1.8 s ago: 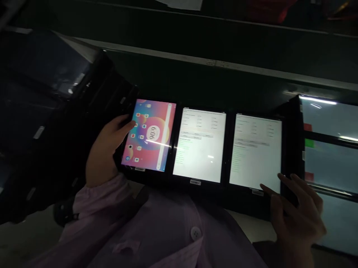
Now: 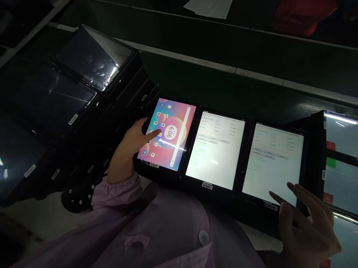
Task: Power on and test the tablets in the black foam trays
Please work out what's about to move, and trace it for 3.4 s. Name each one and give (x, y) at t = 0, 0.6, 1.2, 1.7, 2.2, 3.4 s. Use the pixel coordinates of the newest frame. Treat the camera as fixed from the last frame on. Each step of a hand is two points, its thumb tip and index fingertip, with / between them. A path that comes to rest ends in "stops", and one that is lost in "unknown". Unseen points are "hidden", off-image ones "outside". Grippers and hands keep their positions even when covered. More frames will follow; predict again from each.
left hand: (158, 128)/(147, 117) (157, 121)/(147, 113) (148, 123)/(144, 117) (154, 127)/(144, 117) (150, 127)/(142, 119) (153, 129)/(146, 121)
right hand: (278, 195)/(265, 197) (279, 197)/(269, 195) (277, 195)/(267, 193) (279, 198)/(266, 196) (273, 196)/(261, 199) (218, 184)/(211, 183)

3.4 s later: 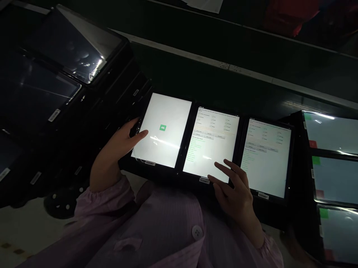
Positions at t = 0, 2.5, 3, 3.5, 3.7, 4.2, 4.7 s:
left hand: (147, 126)/(139, 117) (140, 141)/(133, 124) (143, 144)/(137, 125) (150, 156)/(131, 126) unknown
right hand: (215, 178)/(209, 177) (241, 183)/(231, 176) (193, 176)/(188, 171) (238, 186)/(227, 180) (253, 189)/(242, 186) (253, 186)/(244, 183) (251, 184)/(242, 182)

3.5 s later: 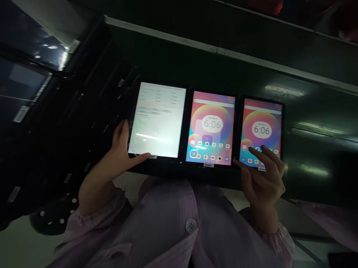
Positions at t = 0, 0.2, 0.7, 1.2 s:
right hand: (242, 163)/(231, 160) (254, 164)/(244, 164) (254, 161)/(246, 160) (252, 159)/(244, 159)

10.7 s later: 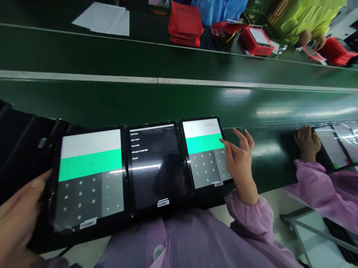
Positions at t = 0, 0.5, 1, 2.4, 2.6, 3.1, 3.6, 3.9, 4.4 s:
right hand: (226, 143)/(215, 141) (203, 150)/(191, 146) (102, 167)/(97, 158) (101, 167)/(97, 162) (103, 163)/(102, 158) (144, 147)/(140, 141) (194, 138)/(192, 133) (201, 136)/(197, 126) (168, 173)/(151, 163)

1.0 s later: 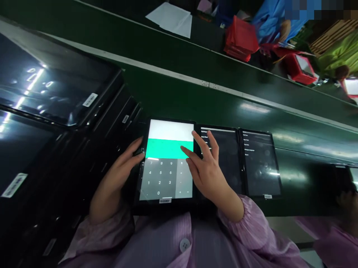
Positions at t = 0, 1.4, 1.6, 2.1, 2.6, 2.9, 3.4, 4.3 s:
left hand: (146, 149)/(145, 136) (148, 154)/(144, 136) (145, 155)/(143, 138) (146, 147)/(142, 135) (150, 143)/(148, 133) (155, 134)/(147, 124) (150, 138)/(143, 126) (144, 159)/(136, 144)
right hand: (188, 158)/(178, 148) (184, 157)/(175, 151) (189, 155)/(181, 149) (219, 149)/(211, 142) (257, 151)/(249, 146) (267, 152)/(264, 142) (238, 177)/(227, 165) (259, 173)/(245, 172)

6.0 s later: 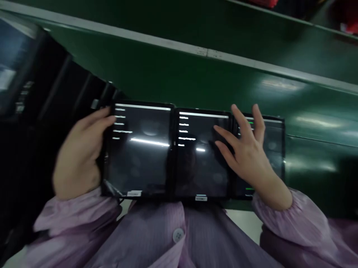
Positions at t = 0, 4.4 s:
right hand: (218, 141)/(213, 129) (99, 127)/(104, 97)

